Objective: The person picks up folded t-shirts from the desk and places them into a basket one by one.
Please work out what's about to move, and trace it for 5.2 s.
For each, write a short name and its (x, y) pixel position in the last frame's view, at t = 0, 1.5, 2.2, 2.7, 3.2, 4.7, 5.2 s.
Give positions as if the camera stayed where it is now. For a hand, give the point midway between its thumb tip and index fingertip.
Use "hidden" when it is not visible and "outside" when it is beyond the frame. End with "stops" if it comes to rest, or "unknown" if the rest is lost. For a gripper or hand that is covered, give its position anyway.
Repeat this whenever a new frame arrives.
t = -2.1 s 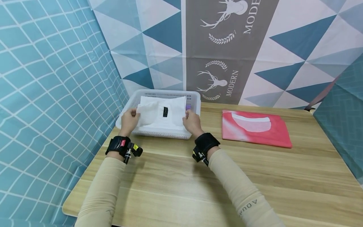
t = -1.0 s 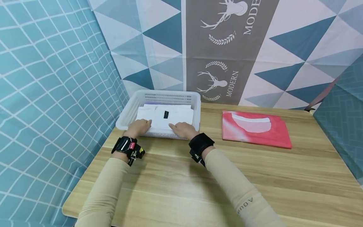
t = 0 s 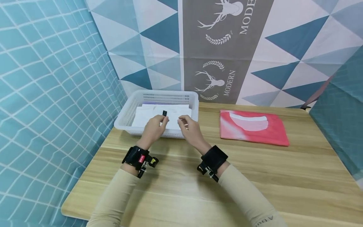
folded pink-red t-shirt: (253, 127) (253, 127) (254, 126) (253, 128) (252, 133) (247, 158) (246, 160)
left hand: (164, 119) (220, 136) (221, 133) (220, 136) (219, 144) (209, 161) (205, 160)
right hand: (175, 120) (283, 142) (284, 138) (285, 143) (284, 149) (280, 165) (276, 170)

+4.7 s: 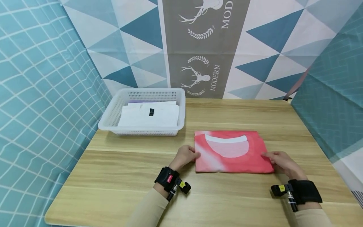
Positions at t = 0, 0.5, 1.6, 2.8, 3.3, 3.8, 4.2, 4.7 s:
folded pink-red t-shirt: (231, 151) (230, 153) (203, 166) (203, 166) (203, 166) (203, 166) (201, 163) (197, 154)
left hand: (196, 156) (191, 155) (163, 165) (170, 154) (171, 154) (170, 154) (167, 153) (161, 147)
right hand: (264, 157) (260, 162) (233, 175) (226, 157) (226, 155) (227, 155) (226, 153) (224, 149)

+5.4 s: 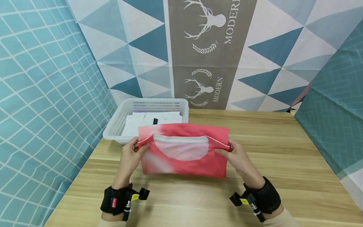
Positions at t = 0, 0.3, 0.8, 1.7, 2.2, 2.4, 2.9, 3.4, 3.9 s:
folded pink-red t-shirt: (184, 150) (173, 142) (160, 130) (142, 110) (144, 116) (145, 117) (146, 119) (148, 121) hidden
left hand: (144, 143) (133, 134) (118, 121) (101, 99) (107, 108) (108, 111) (112, 115) (115, 117) unknown
right hand: (213, 145) (204, 138) (192, 124) (172, 106) (172, 114) (172, 116) (171, 119) (170, 120) unknown

